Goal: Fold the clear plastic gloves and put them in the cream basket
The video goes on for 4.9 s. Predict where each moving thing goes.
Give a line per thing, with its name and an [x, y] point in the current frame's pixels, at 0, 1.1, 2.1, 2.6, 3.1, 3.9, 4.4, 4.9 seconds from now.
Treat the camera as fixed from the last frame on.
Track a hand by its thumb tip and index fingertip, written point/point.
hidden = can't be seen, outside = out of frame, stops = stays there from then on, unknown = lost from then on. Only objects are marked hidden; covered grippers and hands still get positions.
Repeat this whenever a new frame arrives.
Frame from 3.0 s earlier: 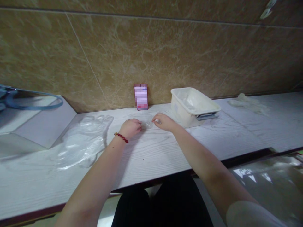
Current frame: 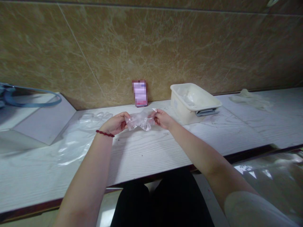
clear plastic glove: [141, 120] [139, 115] [142, 119] [140, 122] [138, 122] [137, 123] [135, 114] [136, 113]
left hand: [130, 119]/[128, 118] [134, 116]/[134, 112] [134, 125]/[135, 116] [131, 128]/[135, 118] [130, 127]/[135, 114] [130, 127]/[135, 114] [130, 121]/[131, 106] [129, 120]/[130, 106]
right hand: [152, 115]/[152, 115] [145, 121]/[143, 118] [152, 109]/[146, 115] [150, 111]/[146, 116] [146, 125]/[147, 120] [146, 115]/[146, 119] [146, 121]/[146, 114] [147, 119]/[148, 116]

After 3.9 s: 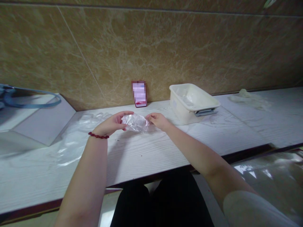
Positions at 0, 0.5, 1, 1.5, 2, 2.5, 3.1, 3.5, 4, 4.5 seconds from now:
clear plastic glove: [136, 123] [134, 115] [135, 114] [139, 119] [137, 116] [139, 120] [140, 120] [141, 119] [148, 109] [196, 87]
left hand: [129, 128]/[134, 114] [129, 121]/[130, 107] [128, 120]/[129, 106] [132, 124]/[134, 109] [133, 121]/[134, 107] [134, 126]/[136, 111] [136, 124]/[137, 111] [135, 125]/[137, 111] [132, 119]/[132, 105] [134, 119]/[135, 113]
right hand: [145, 116]/[145, 120] [145, 121]/[145, 114] [146, 119]/[148, 116] [144, 120]/[142, 118] [144, 119]/[143, 118] [151, 110]/[145, 116] [150, 112]/[151, 114] [147, 114]/[147, 118] [157, 107]/[159, 106] [204, 80]/[207, 79]

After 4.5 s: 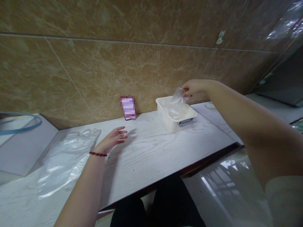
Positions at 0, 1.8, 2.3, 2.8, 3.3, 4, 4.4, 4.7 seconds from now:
clear plastic glove: [177, 102] [170, 111] [171, 111] [172, 112] [175, 111] stops
left hand: [125, 135]/[126, 128] [125, 136]/[127, 132] [126, 138]/[127, 133] [128, 165]/[132, 154] [62, 196]/[65, 184] [56, 189]/[61, 184] [53, 182]/[53, 181] [66, 185]/[70, 180]
right hand: [182, 97]/[185, 96] [175, 122]/[167, 116] [175, 120]/[172, 119] [176, 117]/[174, 116] [175, 116]/[173, 114] [184, 113]/[184, 114] [192, 127]/[192, 127] [162, 156]/[161, 155]

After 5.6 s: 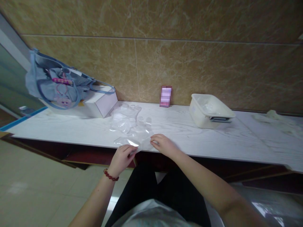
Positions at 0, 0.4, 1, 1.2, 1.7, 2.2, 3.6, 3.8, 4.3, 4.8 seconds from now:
clear plastic glove: [136, 135] [140, 137] [146, 137] [149, 136] [149, 124] [161, 102] [165, 124] stops
left hand: [135, 153]/[138, 149] [127, 149]/[129, 146] [132, 152]/[133, 143] [141, 148]/[142, 144] [146, 112]/[145, 114] [158, 86]/[156, 86] [156, 136]/[156, 137] [156, 136]/[156, 136] [156, 134]/[156, 133] [157, 133]/[155, 128]
right hand: [152, 143]/[150, 143] [155, 146]/[153, 145] [164, 146]/[162, 146] [164, 142]/[163, 142] [163, 115]/[165, 115] [176, 90]/[176, 90] [174, 139]/[172, 138] stops

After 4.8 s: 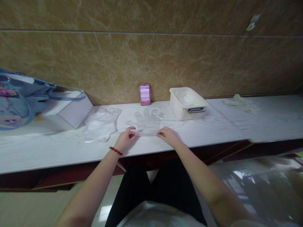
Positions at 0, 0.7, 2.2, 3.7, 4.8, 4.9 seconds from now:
clear plastic glove: [147, 123] [147, 124] [137, 126] [147, 124] [150, 126] [150, 126]
left hand: [138, 135]/[136, 130] [137, 135]/[136, 131] [119, 122]/[120, 122] [140, 132]/[142, 133] [134, 132]/[137, 127] [132, 125]/[131, 122]
right hand: [157, 136]/[157, 135] [156, 132]/[155, 130] [149, 125]/[150, 118] [154, 136]/[153, 125] [163, 136]/[158, 135] [165, 137]/[159, 135]

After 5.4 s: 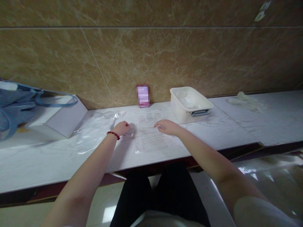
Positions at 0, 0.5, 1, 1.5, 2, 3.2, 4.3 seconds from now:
left hand: [129, 127]/[129, 129] [138, 126]/[136, 122] [134, 123]/[135, 122] [138, 135]/[140, 129] [138, 134]/[139, 126] [143, 122]/[144, 119] [138, 151]/[141, 147]
right hand: [159, 128]/[154, 127] [145, 126]/[141, 123] [149, 128]/[144, 131] [150, 126]/[146, 129] [164, 118]/[167, 116] [158, 120]/[157, 117] [167, 142]/[163, 137]

